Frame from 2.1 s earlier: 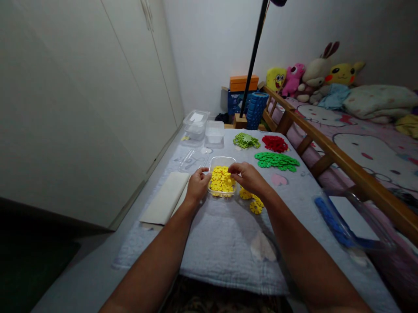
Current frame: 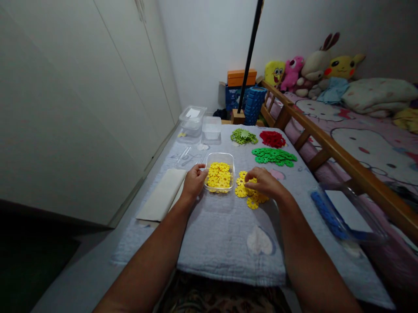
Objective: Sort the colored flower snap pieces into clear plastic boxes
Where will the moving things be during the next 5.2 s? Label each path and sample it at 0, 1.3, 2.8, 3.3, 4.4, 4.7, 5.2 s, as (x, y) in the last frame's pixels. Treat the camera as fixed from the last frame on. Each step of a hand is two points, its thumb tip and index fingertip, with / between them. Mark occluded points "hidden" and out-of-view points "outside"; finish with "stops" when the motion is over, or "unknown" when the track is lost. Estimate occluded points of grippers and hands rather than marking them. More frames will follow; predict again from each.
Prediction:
right hand: (246, 184)/(246, 183) (227, 177)/(225, 175) (231, 172)/(231, 172) (244, 178)/(242, 174) (233, 175)/(233, 175) (246, 174)/(244, 172) (245, 170)/(246, 172)

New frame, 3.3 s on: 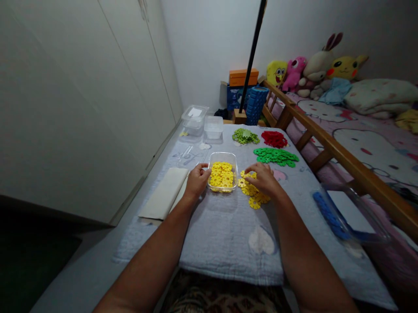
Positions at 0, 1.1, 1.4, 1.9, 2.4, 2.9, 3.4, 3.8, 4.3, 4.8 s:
yellow flower snap piece: hidden hidden hidden hidden hidden (258, 176) (260, 176) (240, 165) hidden hidden
right hand: (246, 178)/(244, 174) (235, 174)/(235, 175) (248, 173)/(246, 172) (247, 170)/(248, 172) (234, 165)/(230, 166) (257, 165)/(255, 166) (259, 176)/(260, 174) (242, 163)/(241, 164) (235, 164)/(234, 167) (256, 178)/(256, 178)

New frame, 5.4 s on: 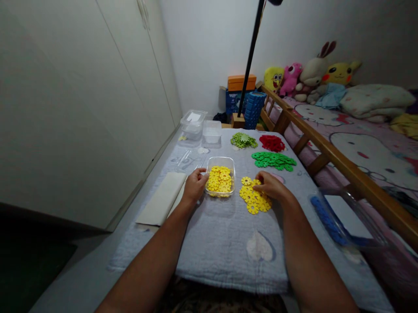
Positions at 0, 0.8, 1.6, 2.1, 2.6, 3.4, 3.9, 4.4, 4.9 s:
yellow flower snap piece: (255, 183) (225, 163) hidden hidden hidden hidden hidden hidden hidden
yellow flower snap piece: (246, 181) hidden (246, 182) (240, 171) hidden hidden hidden hidden hidden
yellow flower snap piece: hidden hidden hidden hidden hidden (256, 187) (253, 175) (223, 171) hidden
right hand: (256, 188)/(257, 183) (231, 164)/(229, 165) (248, 184)/(249, 182) (242, 169)/(245, 169) (238, 169)/(235, 166) (257, 185)/(258, 185) (254, 174)/(257, 174) (230, 171)/(226, 169) (248, 191)/(248, 188)

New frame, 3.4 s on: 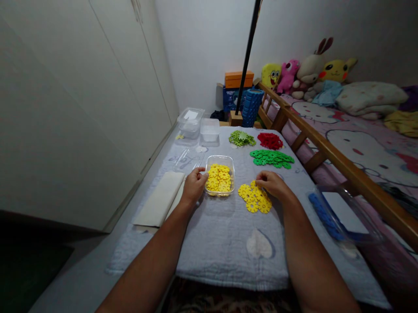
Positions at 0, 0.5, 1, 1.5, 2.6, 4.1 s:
yellow flower snap piece: (255, 185) (252, 173) (222, 169) hidden hidden hidden
right hand: (256, 183)/(257, 183) (253, 173)/(256, 172) (229, 170)/(225, 168) (247, 189)/(247, 186) (249, 170)/(252, 171) (248, 189)/(249, 187)

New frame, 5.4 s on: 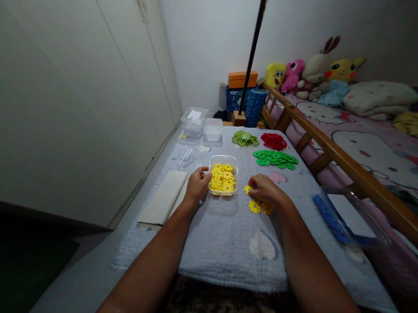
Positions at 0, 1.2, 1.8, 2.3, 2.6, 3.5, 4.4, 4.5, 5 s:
yellow flower snap piece: hidden hidden (263, 193) (247, 180) (225, 169) hidden hidden hidden hidden
yellow flower snap piece: hidden hidden hidden hidden hidden (262, 196) (235, 168) (228, 166) hidden
right hand: (251, 193)/(251, 189) (255, 177)/(254, 180) (264, 195)/(263, 193) (247, 177)/(248, 179) (231, 168)/(228, 168) (261, 197)/(260, 194) (239, 164)/(240, 163) (235, 164)/(235, 162) (260, 190)/(260, 187)

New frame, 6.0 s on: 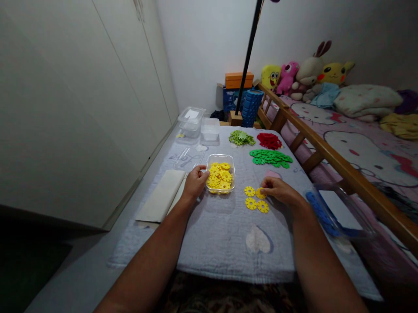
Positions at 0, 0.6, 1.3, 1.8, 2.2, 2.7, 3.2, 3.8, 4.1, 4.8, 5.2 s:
yellow flower snap piece: (261, 193) (223, 163) hidden hidden hidden hidden hidden hidden hidden hidden hidden
yellow flower snap piece: (250, 191) (250, 191) (249, 191) (233, 169) (223, 173) hidden hidden hidden hidden hidden hidden
yellow flower snap piece: (251, 203) (251, 203) (251, 203) (251, 203) (251, 203) (250, 203) (241, 176) hidden hidden hidden hidden
yellow flower snap piece: (263, 206) (263, 206) (263, 206) (263, 206) (263, 206) (263, 206) (263, 206) (263, 206) (263, 207) (233, 173) hidden
right hand: (259, 192)/(263, 190) (233, 162)/(234, 159) (251, 194)/(251, 189) (238, 169)/(239, 169) (228, 175)/(227, 175) (253, 203)/(251, 198) (244, 178)/(246, 179) (255, 186)/(256, 186) (266, 207)/(267, 204) (238, 175)/(240, 176) (242, 172)/(242, 174)

